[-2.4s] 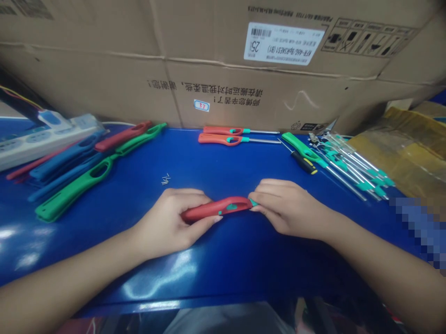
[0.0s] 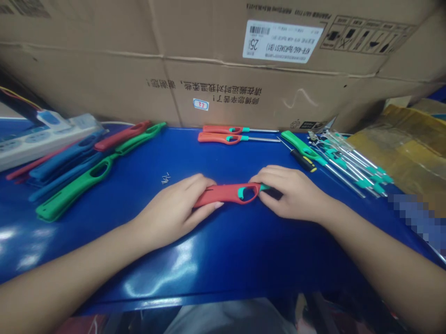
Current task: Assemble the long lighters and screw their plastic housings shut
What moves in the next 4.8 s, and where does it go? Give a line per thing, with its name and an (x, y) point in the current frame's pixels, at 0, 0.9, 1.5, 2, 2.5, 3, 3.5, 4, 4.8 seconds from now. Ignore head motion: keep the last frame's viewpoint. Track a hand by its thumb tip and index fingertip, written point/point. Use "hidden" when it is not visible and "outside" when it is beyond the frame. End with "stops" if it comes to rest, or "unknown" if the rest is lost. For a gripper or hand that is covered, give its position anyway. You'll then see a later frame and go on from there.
red long lighter: (237, 193) (241, 203) (244, 198) (247, 200) (244, 204) (243, 208) (234, 211) (240, 207) (251, 208)
black and yellow screwdriver: (302, 160) (302, 160) (302, 160) (296, 156) (322, 145) (185, 163) (158, 170) (190, 153) (264, 165)
small metal screw: hidden hidden hidden hidden hidden hidden hidden (159, 168) (222, 184)
left hand: (222, 205)/(216, 194) (222, 212)/(225, 206) (220, 209)/(228, 191) (218, 206)/(229, 194) (217, 210)/(232, 197) (220, 212)/(234, 203) (217, 216)/(231, 209) (218, 218)/(234, 205) (226, 212)/(229, 188)
right hand: (258, 192)/(250, 188) (245, 213)/(258, 206) (250, 194)/(255, 192) (295, 161)/(300, 153) (316, 144)/(316, 139) (200, 151)/(208, 154) (179, 170)/(181, 163) (211, 135)/(212, 143) (283, 146)/(272, 152)

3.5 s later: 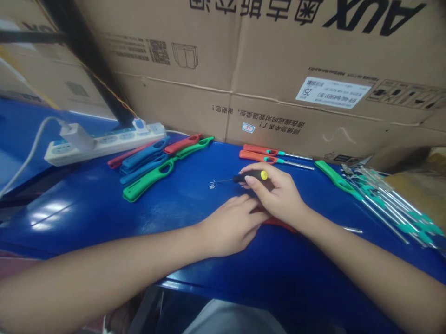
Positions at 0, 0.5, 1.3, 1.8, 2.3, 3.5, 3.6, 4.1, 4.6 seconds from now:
red long lighter: (280, 224) (286, 221) (303, 223) stops
black and yellow screwdriver: (245, 177) (265, 168) (310, 188) (307, 191) (308, 192) (317, 198) (317, 198) (317, 199) (333, 206)
small metal screw: hidden (226, 175) (267, 198) (266, 205) (266, 206) (271, 217) (271, 217) (271, 218) (278, 226)
left hand: (260, 225)/(272, 222) (261, 227)/(274, 219) (273, 223)/(275, 202) (269, 211)/(275, 209) (269, 212)/(273, 213) (269, 221)/(273, 224) (269, 221)/(273, 224) (268, 222)/(272, 224) (270, 229)/(272, 232)
right hand: (244, 179)/(242, 173) (278, 158)/(269, 162) (326, 174)/(318, 178) (321, 175)/(313, 181) (322, 175)/(314, 180) (336, 175)/(329, 187) (336, 175)/(329, 186) (336, 175)/(328, 187) (343, 200)/(362, 178)

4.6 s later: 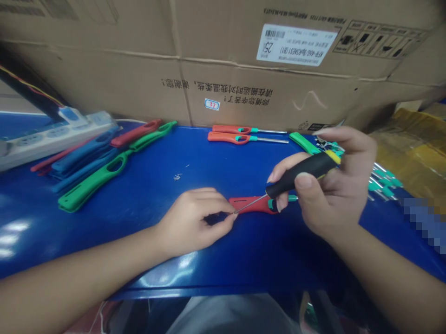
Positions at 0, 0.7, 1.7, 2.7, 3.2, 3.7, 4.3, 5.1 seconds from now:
red long lighter: (262, 204) (261, 204) (258, 207) (258, 207) (258, 207) (263, 207) (275, 198) (278, 199)
black and yellow screwdriver: (287, 182) (288, 178) (281, 183) (280, 184) (276, 185) (260, 171) (286, 172) (278, 165)
left hand: (235, 215)/(239, 218) (238, 225)/(243, 191) (238, 221)/(247, 203) (238, 219)/(248, 204) (239, 219)/(248, 205) (245, 223)/(250, 206) (258, 210)/(263, 199) (257, 212)/(263, 199)
right hand: (297, 172)/(318, 142) (274, 189)/(312, 142) (267, 195)/(293, 150) (267, 197)/(291, 151) (265, 201)/(293, 151) (255, 183)/(249, 138) (277, 176)/(268, 142) (287, 158)/(270, 115)

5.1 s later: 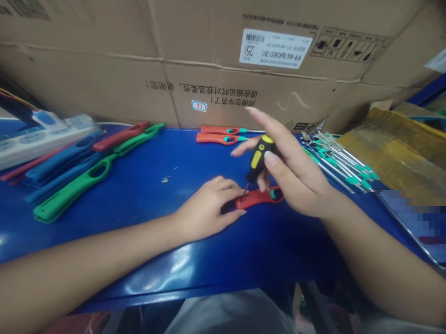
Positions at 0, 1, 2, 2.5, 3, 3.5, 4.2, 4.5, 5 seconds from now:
black and yellow screwdriver: (257, 164) (258, 168) (259, 167) (262, 171) (259, 170) (266, 170) (267, 172) (263, 171) (263, 175)
right hand: (265, 158)/(246, 117) (269, 163)/(242, 127) (274, 158)/(247, 132) (250, 179)/(250, 156) (267, 170)/(241, 147) (253, 171)/(254, 156) (258, 178)/(254, 164) (262, 170)/(252, 157) (251, 183)/(244, 166)

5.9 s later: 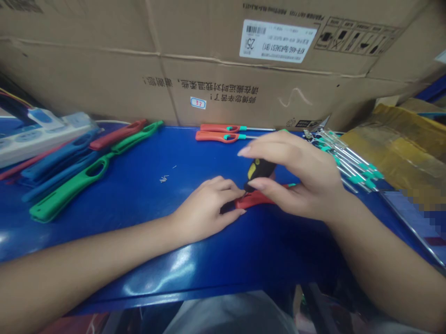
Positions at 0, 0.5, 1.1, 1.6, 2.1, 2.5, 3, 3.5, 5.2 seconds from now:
red long lighter: (261, 198) (262, 197) (261, 197) (262, 196) (261, 196) (261, 196) (260, 195) (248, 198) hidden
black and yellow screwdriver: (258, 173) (262, 180) (255, 171) (257, 168) (257, 171) (257, 173) (258, 171) (329, 126) hidden
left hand: (245, 210)/(248, 202) (244, 208)/(246, 204) (244, 209)/(246, 203) (245, 209)/(249, 199) (246, 209)/(249, 201) (247, 209)/(247, 202) (247, 210)/(247, 203) (222, 210)/(229, 194) unknown
right hand: (252, 181)/(238, 160) (240, 195)/(246, 170) (253, 181)/(236, 158) (266, 169)/(239, 151) (259, 175)/(236, 154) (259, 175)/(237, 159) (253, 181)/(237, 155) (304, 132)/(304, 124) (289, 160)/(283, 154)

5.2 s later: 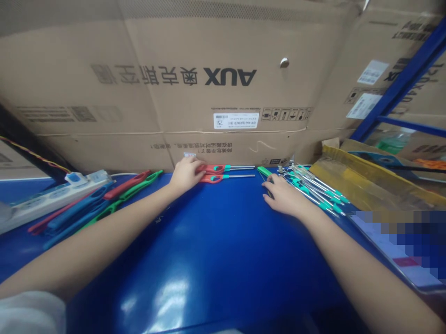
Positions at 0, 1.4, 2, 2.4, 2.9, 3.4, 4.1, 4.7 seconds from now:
red lighter housing half: (128, 186) (128, 174) (212, 231) (215, 226) (217, 224) (218, 223) (217, 225) (221, 224)
red lighter housing half: (127, 184) (127, 171) (212, 226) (216, 218) (223, 250) (219, 254) (216, 247) (219, 246)
right hand: (265, 194)/(261, 189) (246, 204)/(239, 196) (229, 236)/(233, 236) (233, 219)/(236, 220) (234, 239)/(240, 243) (235, 239)/(232, 227) (233, 241)/(228, 236) (304, 183)/(308, 180)

